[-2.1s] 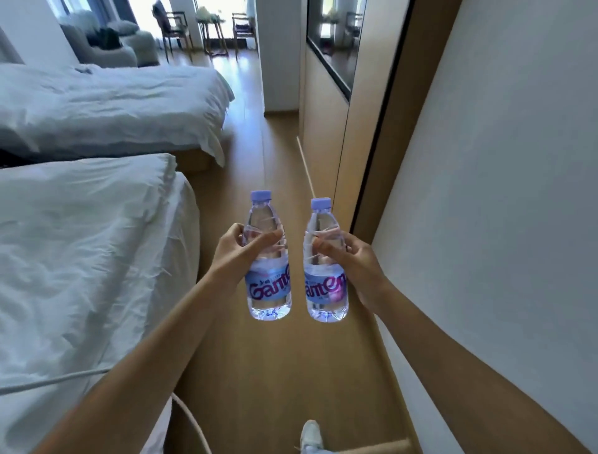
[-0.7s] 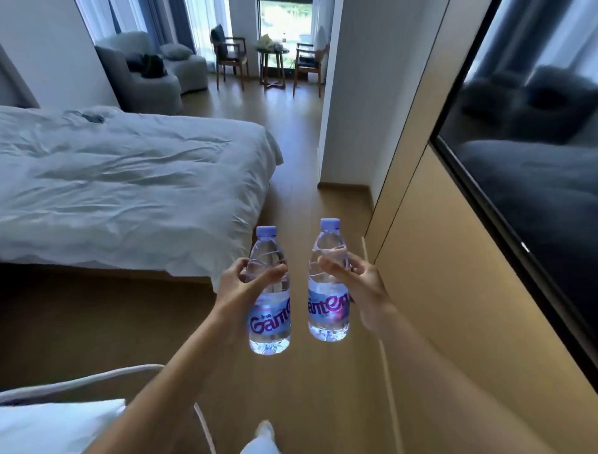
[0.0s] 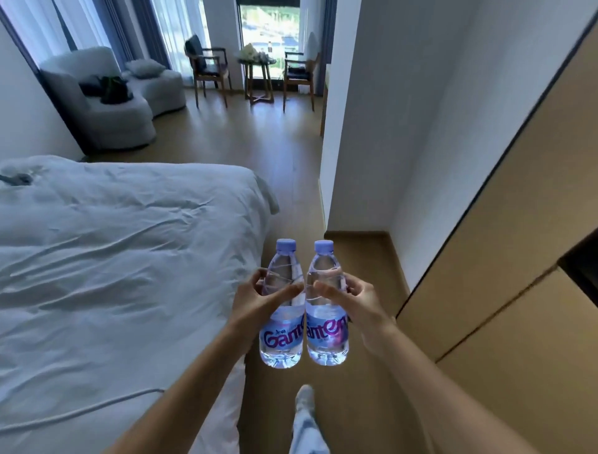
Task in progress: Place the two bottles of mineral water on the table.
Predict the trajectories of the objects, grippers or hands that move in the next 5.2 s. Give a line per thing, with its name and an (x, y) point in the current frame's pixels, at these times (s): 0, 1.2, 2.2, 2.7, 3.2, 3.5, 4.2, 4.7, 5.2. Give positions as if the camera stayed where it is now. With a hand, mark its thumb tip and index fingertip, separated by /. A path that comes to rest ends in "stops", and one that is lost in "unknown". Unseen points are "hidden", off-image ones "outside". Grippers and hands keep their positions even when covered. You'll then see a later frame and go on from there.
clear water bottle with blue cap: (282, 306) (289, 99) (305, 65) (324, 60) (348, 68) (356, 72) (367, 83) (370, 82) (369, 76)
clear water bottle with blue cap: (326, 305) (305, 92) (314, 61) (331, 55) (350, 61) (359, 68) (371, 77) (371, 78) (370, 69)
left hand: (300, 286)/(288, 279) (296, 71)/(291, 78) (308, 44)/(306, 47) (326, 39)/(325, 43) (346, 48)/(347, 49) (353, 50)/(357, 54) (365, 66)/(368, 64) (366, 67)/(372, 61) (360, 59)/(367, 57)
right hand: (316, 288)/(318, 277) (301, 73)/(303, 75) (310, 45)/(312, 48) (328, 42)/(330, 43) (347, 46)/(349, 49) (355, 53)/(360, 56) (366, 65)/(372, 64) (367, 66)/(374, 64) (361, 60)/(367, 54)

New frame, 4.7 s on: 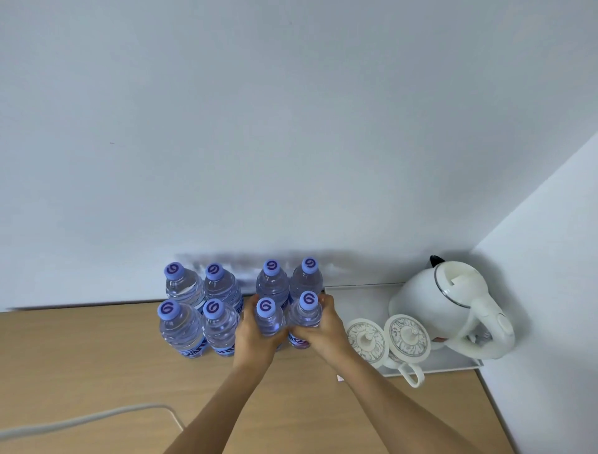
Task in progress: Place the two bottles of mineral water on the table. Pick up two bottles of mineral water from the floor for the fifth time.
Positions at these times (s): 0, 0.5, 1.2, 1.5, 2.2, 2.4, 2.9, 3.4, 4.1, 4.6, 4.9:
left hand: (288, 332)/(271, 302) (278, 364)/(258, 324) outside outside outside outside outside outside outside outside outside
right hand: (294, 330)/(309, 301) (294, 357)/(311, 325) outside outside outside outside outside outside outside outside outside

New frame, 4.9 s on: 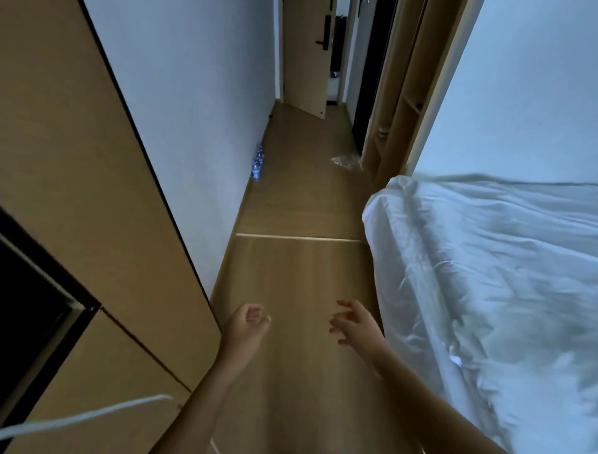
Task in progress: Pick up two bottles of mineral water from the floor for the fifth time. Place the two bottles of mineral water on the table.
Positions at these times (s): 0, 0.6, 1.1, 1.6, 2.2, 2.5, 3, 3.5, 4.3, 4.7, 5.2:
clear water bottle with blue cap: (256, 172) (256, 172) (256, 172) (256, 172) (256, 172) (256, 172) (256, 172) (256, 172) (259, 166) (266, 134) (276, 100)
clear water bottle with blue cap: hidden (258, 166) (258, 166) (258, 166) (258, 166) (258, 166) (258, 166) (258, 166) (261, 161) (265, 130) (272, 88)
left hand: (270, 320)/(266, 312) (290, 159)/(288, 157) (285, 115)/(283, 114) (288, 92)/(286, 92) (268, 90)/(266, 89) (261, 94)/(258, 96) (260, 135)/(257, 137) (262, 164)/(252, 168) (262, 159)/(256, 159) (264, 124)/(261, 129) (274, 85)/(271, 93)
right hand: (331, 319)/(334, 303) (324, 160)/(325, 158) (309, 122)/(310, 120) (308, 95)/(309, 95) (280, 86)/(278, 86) (270, 87)/(267, 87) (262, 125)/(259, 127) (260, 160)/(255, 161) (263, 160)/(258, 158) (265, 127)/(261, 128) (271, 80)/(268, 85)

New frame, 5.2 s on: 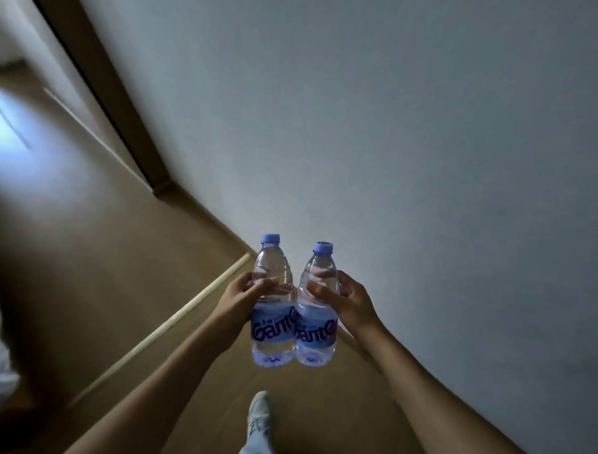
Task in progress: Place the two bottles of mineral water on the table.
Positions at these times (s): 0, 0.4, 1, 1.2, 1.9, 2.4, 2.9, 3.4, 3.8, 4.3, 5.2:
clear water bottle with blue cap: (272, 302) (96, 239) outside outside outside outside outside outside outside outside outside
clear water bottle with blue cap: (318, 306) (143, 215) outside outside outside outside outside outside outside outside outside
left hand: (280, 282)/(277, 277) (74, 205)/(87, 210) outside outside outside outside outside outside outside outside outside
right hand: (311, 286)/(310, 279) (113, 182)/(123, 186) outside outside outside outside outside outside outside outside outside

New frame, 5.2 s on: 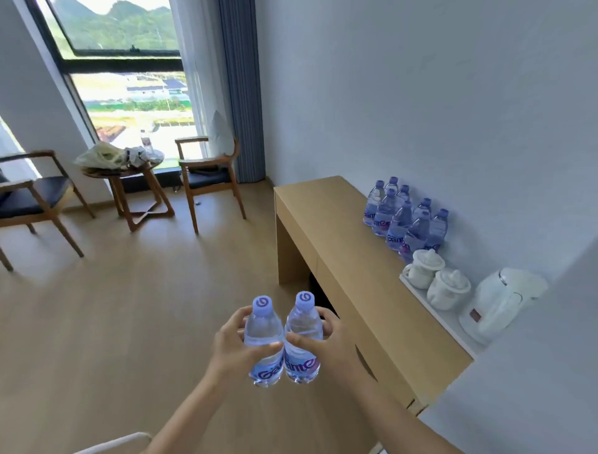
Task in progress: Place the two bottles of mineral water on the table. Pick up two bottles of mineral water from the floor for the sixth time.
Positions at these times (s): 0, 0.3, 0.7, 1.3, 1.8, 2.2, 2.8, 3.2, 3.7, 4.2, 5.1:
clear water bottle with blue cap: (264, 343) (285, 265) (322, 212) (361, 214) (364, 214) (363, 218) (363, 218) hidden hidden hidden hidden
clear water bottle with blue cap: (304, 339) (312, 263) (342, 211) (373, 215) (373, 219) (371, 220) (371, 220) hidden hidden hidden hidden
left hand: (281, 349)/(264, 315) (297, 263)/(287, 241) (330, 209)/(325, 195) (362, 208)/(365, 201) (362, 210)/(370, 200) (350, 222)/(352, 210) (339, 315)/(360, 307) outside unknown
right hand: (288, 339)/(300, 319) (301, 258)/(311, 252) (333, 208)/(344, 207) (363, 210)/(381, 211) (361, 215)/(382, 216) (358, 218)/(391, 227) (337, 336)/(367, 377) outside unknown

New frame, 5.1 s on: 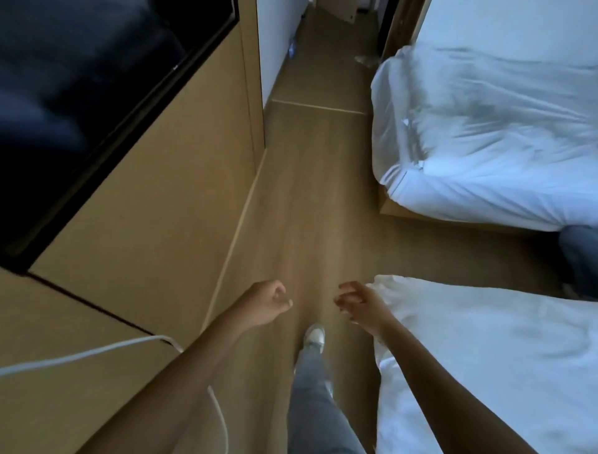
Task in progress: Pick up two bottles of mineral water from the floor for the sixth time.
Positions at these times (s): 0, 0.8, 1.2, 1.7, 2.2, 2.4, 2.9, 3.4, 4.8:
left hand: (291, 301)/(283, 295) (315, 90)/(311, 96) (327, 31)/(324, 37) (320, 6)/(322, 4) outside outside outside outside (301, 11)/(299, 12)
right hand: (335, 301)/(337, 291) (333, 82)/(333, 86) (343, 42)/(343, 45) (331, 13)/(331, 16) outside outside outside outside (303, 6)/(301, 8)

